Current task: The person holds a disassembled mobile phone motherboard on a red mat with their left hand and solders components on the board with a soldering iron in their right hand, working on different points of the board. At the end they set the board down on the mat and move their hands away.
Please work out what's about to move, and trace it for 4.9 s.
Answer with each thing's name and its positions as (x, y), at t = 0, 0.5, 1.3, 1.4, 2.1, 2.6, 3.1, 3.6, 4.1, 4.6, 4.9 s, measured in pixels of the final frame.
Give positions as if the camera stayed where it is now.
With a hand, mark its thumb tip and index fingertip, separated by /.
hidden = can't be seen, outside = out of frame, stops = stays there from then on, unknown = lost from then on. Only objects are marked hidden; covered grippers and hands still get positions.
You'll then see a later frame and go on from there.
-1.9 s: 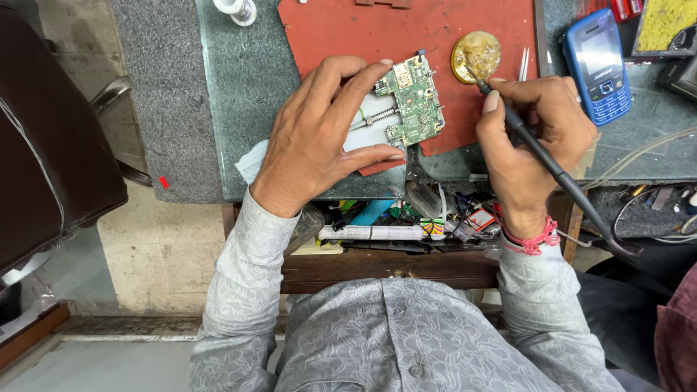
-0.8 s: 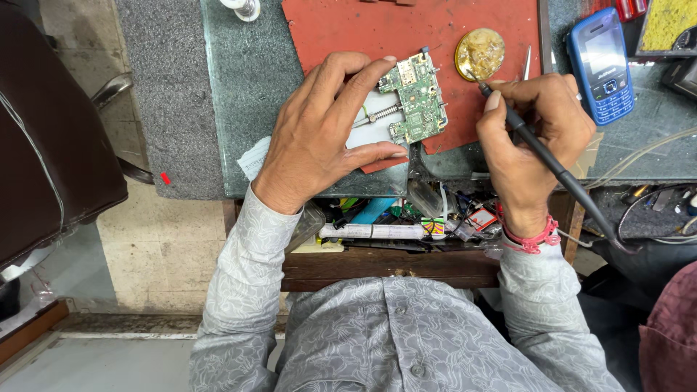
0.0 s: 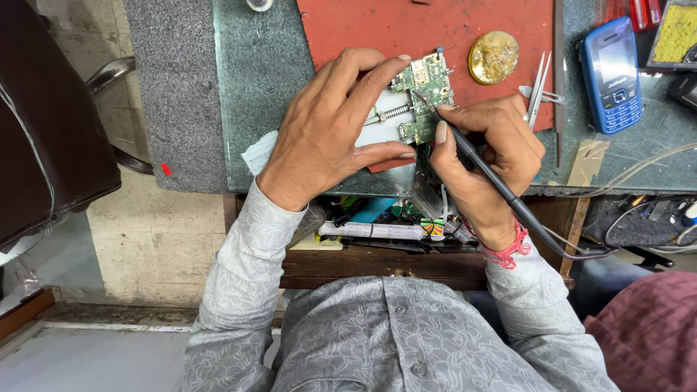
green phone motherboard clamped in a metal holder: (430, 97) (427, 43) (461, 33) (462, 29) (471, 30) (475, 33) (484, 40) (493, 54) (497, 54) (502, 53) (508, 52)
black soldering iron: (487, 171) (488, 126) (515, 110) (516, 107) (524, 107) (527, 110) (536, 115) (545, 128) (552, 130) (565, 128) (575, 123)
left hand: (406, 158)/(400, 64) (409, 109)/outside (436, 100)/outside (438, 100)/outside (445, 99)/outside (450, 100)/outside (457, 103)/outside (464, 114)/(471, 15) (468, 115)/(476, 16) (472, 112)/(479, 14) (480, 109)/(488, 15)
right hand: (442, 125)/(450, 114) (441, 75)/(449, 63) (468, 63)/(477, 50) (468, 66)/(478, 52) (476, 67)/(487, 56) (480, 70)/(490, 57) (489, 77)/(499, 64) (500, 90)/(508, 83) (503, 92)/(512, 83) (510, 90)/(516, 83) (520, 86)/(523, 79)

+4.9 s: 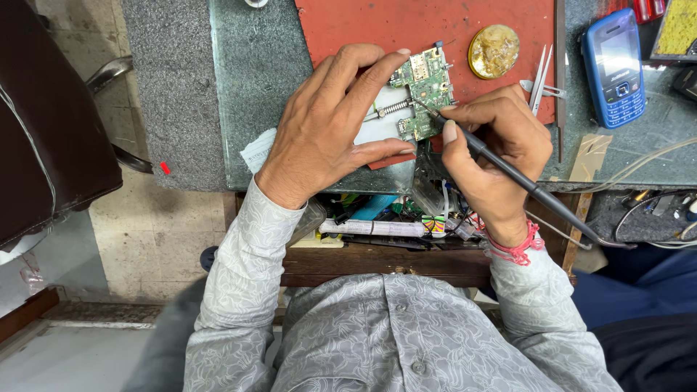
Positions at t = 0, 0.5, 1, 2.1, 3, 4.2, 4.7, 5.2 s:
green phone motherboard clamped in a metal holder: (429, 93) (441, 98) (455, 99) (452, 106) (453, 110) (444, 115) stops
black soldering iron: (509, 170) (521, 169) (528, 167) (523, 173) (523, 173) (511, 177) (510, 174) (520, 177)
left hand: (408, 150)/(399, 53) (405, 137)/(418, 44) (413, 135)/(437, 52) (413, 141)/(437, 67) (414, 143)/(437, 71) (405, 146)/(426, 76) (405, 145)/(426, 75) (401, 146)/(423, 80)
right hand: (451, 125)/(454, 119) (468, 122)/(473, 120) (471, 125)/(478, 118) (467, 130)/(475, 124) (473, 128)/(481, 124) (460, 132)/(465, 128) (458, 128)/(465, 122) (473, 125)/(474, 118)

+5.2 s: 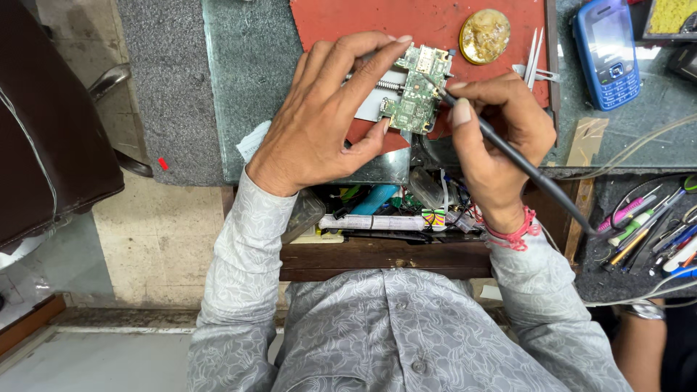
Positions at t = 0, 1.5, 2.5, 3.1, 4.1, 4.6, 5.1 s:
green phone motherboard clamped in a metal holder: (421, 89) (392, 56) (399, 65) stops
black soldering iron: (512, 154) (462, 165) stops
left hand: (382, 125)/(398, 46) (362, 75)/(345, 18) (376, 75)/(357, 27) stops
right hand: (459, 99)/(460, 92) (409, 116)/(426, 109) (407, 123)/(427, 111) (408, 124)/(428, 115) (411, 116)/(429, 107) stops

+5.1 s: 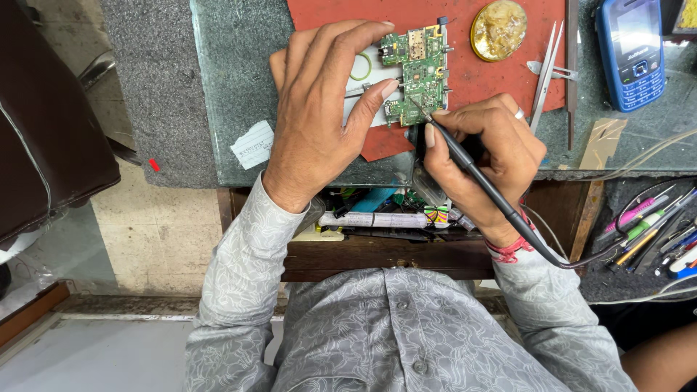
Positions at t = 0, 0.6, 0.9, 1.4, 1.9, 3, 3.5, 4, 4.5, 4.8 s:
black soldering iron: (484, 181) (485, 180) (485, 182) (485, 187) (486, 189) (483, 191) stops
right hand: (426, 130)/(446, 120) (427, 128)/(447, 120) (427, 128)/(447, 122) (427, 133)/(446, 125) (427, 135)/(448, 127) (425, 137)/(446, 129) (424, 142)/(446, 134) stops

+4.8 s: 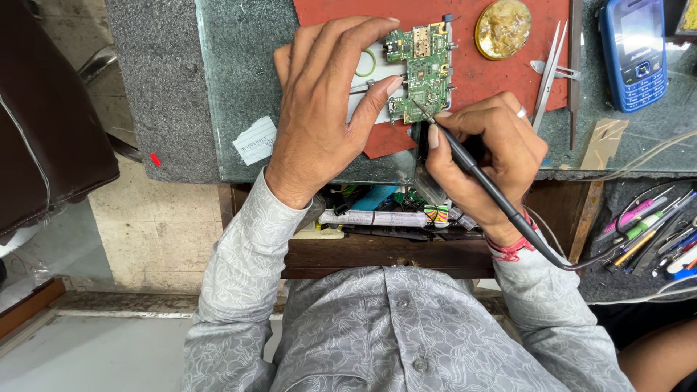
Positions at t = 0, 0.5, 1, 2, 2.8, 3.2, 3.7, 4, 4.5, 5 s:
green phone motherboard clamped in a metal holder: (426, 72) (426, 74) (426, 73) (425, 81) (424, 84) (424, 86) (422, 92) (421, 93) (421, 94) (421, 100)
black soldering iron: (487, 184) (487, 187) (485, 188) (450, 197) (449, 201) (447, 199) (447, 205) (446, 210) stops
left hand: (397, 83)/(384, 33) (397, 86)/(384, 36) (396, 86)/(385, 35) (397, 88)/(385, 42) (397, 94)/(385, 46) (398, 95)/(383, 48) (397, 102)/(383, 55) (394, 103)/(382, 56) (394, 104)/(383, 58) (390, 111)/(383, 63)
right hand: (431, 131)/(452, 123) (430, 132)/(449, 126) (432, 133)/(450, 125) (420, 139)/(436, 140) (418, 145)/(433, 146) (418, 146)/(433, 148) (420, 153)/(432, 153) (419, 154)/(431, 156) (421, 156)/(435, 157) (419, 159)/(433, 161)

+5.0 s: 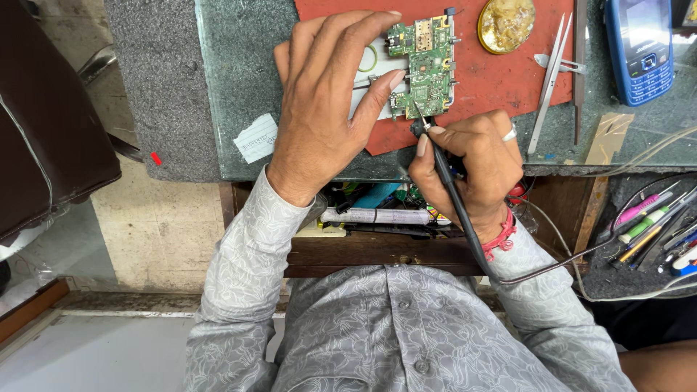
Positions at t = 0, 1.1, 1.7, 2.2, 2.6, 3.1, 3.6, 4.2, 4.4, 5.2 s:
green phone motherboard clamped in a metal holder: (427, 68) (425, 71) (425, 72) (427, 69) (416, 52) (417, 51) (419, 51) (418, 52) (416, 53) (411, 57)
black soldering iron: (453, 193) (454, 198) (457, 201) (463, 203) (465, 201) (459, 193) (458, 191) (455, 194) stops
left hand: (394, 81)/(387, 27) (393, 86)/(382, 33) (392, 85)/(385, 31) (398, 76)/(386, 28) (391, 64)/(369, 14) (388, 63)/(370, 14) (392, 60)/(372, 11) (389, 65)/(368, 16) (391, 65)/(369, 17) (384, 69)/(361, 22)
right hand: (424, 135)/(439, 136) (425, 139)/(439, 144) (428, 141)/(442, 144) (433, 145)/(449, 150) (436, 142)/(451, 144) (431, 138)/(445, 138) (428, 134)/(444, 134) (428, 134)/(444, 136) (426, 135)/(442, 138) (423, 138)/(439, 139)

